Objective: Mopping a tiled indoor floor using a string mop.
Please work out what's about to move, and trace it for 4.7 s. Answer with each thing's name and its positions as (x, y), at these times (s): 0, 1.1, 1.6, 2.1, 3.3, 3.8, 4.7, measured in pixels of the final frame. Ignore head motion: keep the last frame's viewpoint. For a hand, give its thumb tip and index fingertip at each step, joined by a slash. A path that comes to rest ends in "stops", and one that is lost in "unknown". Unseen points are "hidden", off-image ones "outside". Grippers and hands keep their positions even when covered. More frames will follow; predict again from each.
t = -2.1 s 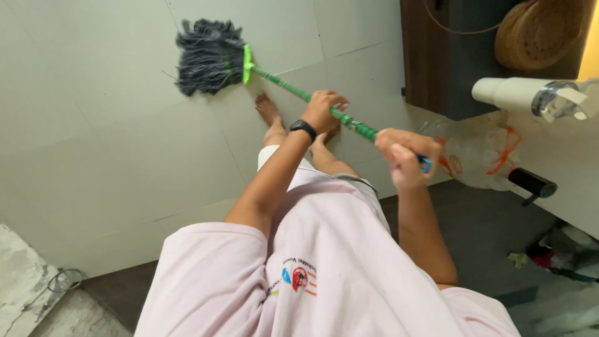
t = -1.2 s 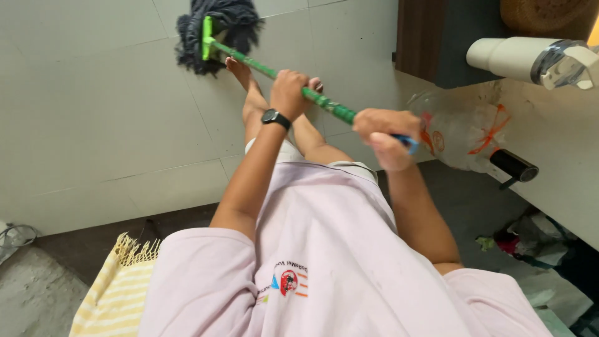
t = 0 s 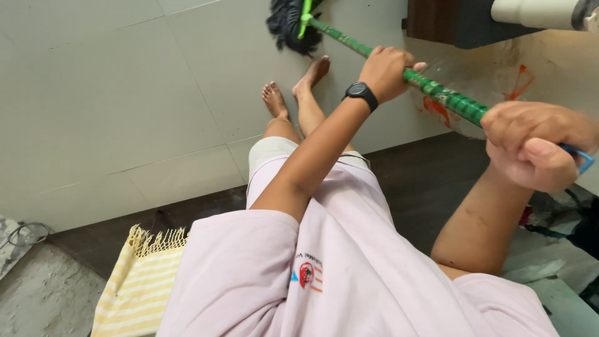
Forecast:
string mop with green handle: (356, 46) (463, 50) (374, 73) (235, 99) (58, 105) (12, 106) outside
left hand: (424, 69)/(404, 77) (499, 68)/(482, 73) (435, 75)/(420, 80) (299, 76)/(296, 85) (149, 74)/(150, 76) (106, 72)/(108, 77) (47, 96)/(47, 91)
right hand: (528, 144)/(530, 155) (562, 159)/(566, 170) (579, 145)/(577, 151) (369, 150)/(377, 152) (111, 142)/(133, 144) (29, 135)/(52, 137) outside

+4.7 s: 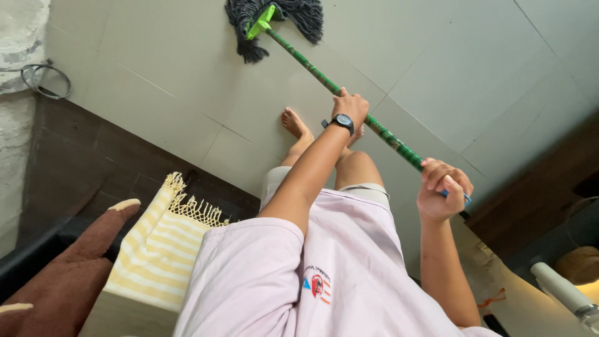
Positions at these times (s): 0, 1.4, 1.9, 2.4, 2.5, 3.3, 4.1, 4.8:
string mop with green handle: (320, 76) (231, 60) (246, 97) (124, 53) (174, 83) (167, 133) (133, 163) (191, 197)
left hand: (359, 113)/(357, 107) (289, 114)/(281, 109) (294, 152)/(285, 151) (184, 89)/(178, 81) (236, 115)/(232, 109) (230, 150)/(225, 147) (203, 177)/(202, 172) (253, 193)/(247, 196)
right hand: (449, 182)/(444, 190) (326, 193)/(323, 199) (291, 254)/(295, 255) (192, 150)/(198, 157) (264, 182)/(267, 190) (236, 235)/(244, 239) (185, 266)/(196, 268) (257, 284)/(264, 289)

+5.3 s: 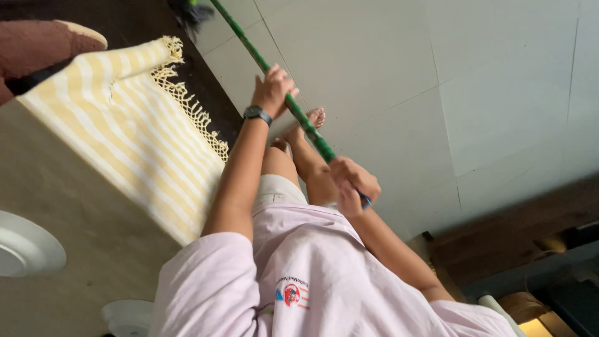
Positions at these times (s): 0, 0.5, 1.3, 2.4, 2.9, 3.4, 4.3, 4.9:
string mop with green handle: (255, 54) (324, 161) (329, 147) (426, 252) (438, 306) (452, 329) (433, 327) outside
left hand: (298, 93)/(292, 94) (371, 176)/(355, 176) (332, 163)/(326, 159) (397, 250)/(397, 238) (427, 333)/(423, 326) outside/(421, 336) (413, 334)/(410, 330) outside
right hand: (348, 186)/(348, 190) (441, 309)/(437, 318) (384, 278)/(385, 282) outside outside outside outside outside

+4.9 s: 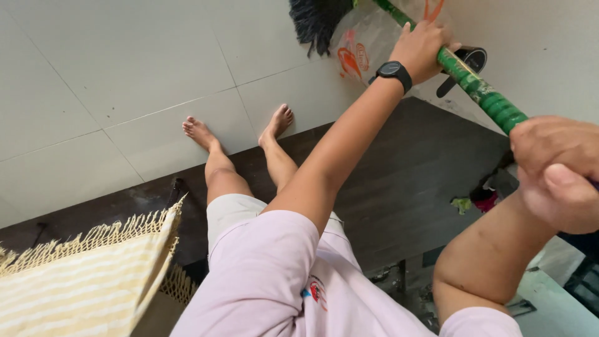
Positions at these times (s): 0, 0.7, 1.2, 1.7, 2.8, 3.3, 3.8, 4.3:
string mop with green handle: (399, 17) (368, 38) (139, 142) (137, 181) (178, 210) (351, 186) (313, 181) (366, 175)
left hand: (453, 49)/(447, 42) (446, 59)/(438, 57) (208, 126)/(199, 131) (206, 161)/(201, 158) (228, 188)/(226, 187) (390, 183)/(391, 180) (351, 173)/(341, 176) (396, 179)/(399, 176)

